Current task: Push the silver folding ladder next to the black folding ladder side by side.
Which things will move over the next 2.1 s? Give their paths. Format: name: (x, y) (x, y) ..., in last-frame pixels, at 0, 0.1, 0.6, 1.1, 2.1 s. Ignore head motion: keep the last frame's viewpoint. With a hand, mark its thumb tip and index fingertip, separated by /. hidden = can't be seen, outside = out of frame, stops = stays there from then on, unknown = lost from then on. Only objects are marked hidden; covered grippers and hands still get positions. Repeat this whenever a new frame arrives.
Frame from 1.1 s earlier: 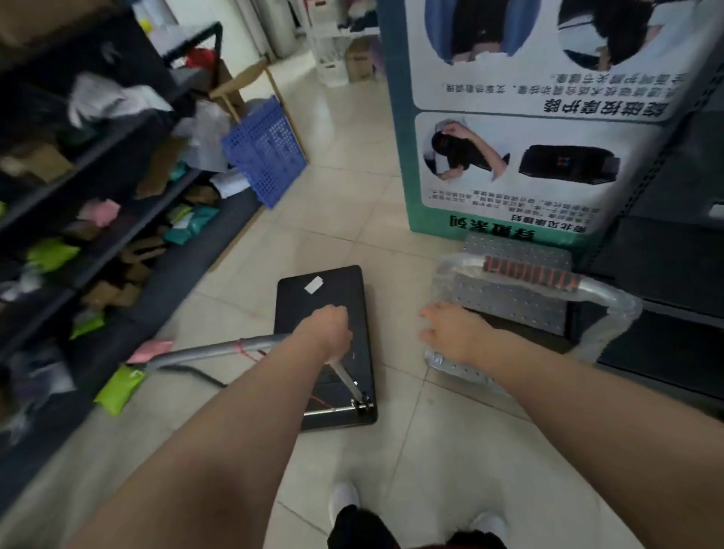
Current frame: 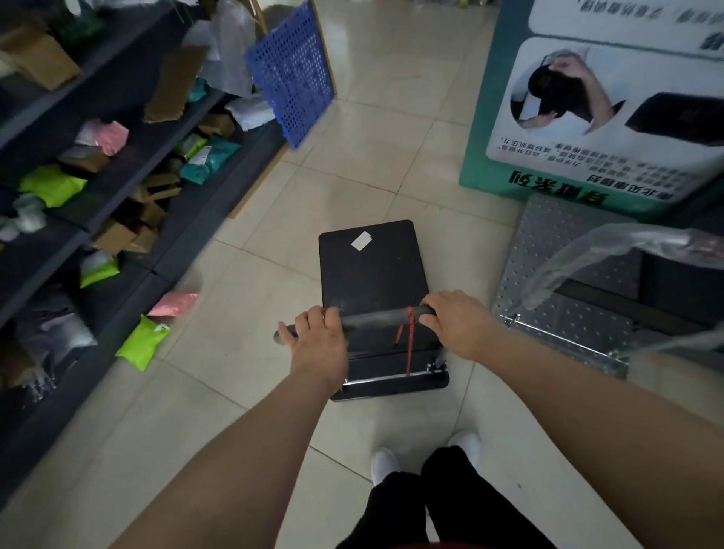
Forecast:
black folding platform cart with gray handle: (378, 306) (386, 298) (447, 266) (465, 221) (470, 169)
left hand: (339, 342)/(332, 313) (345, 343)/(340, 310) (410, 299)/(396, 270) (417, 242)/(414, 216) (433, 186)/(441, 164)
right hand: (422, 313)/(425, 305) (433, 306)/(435, 300) (488, 273)/(488, 269) (499, 244)/(499, 231) (515, 183)/(516, 184)

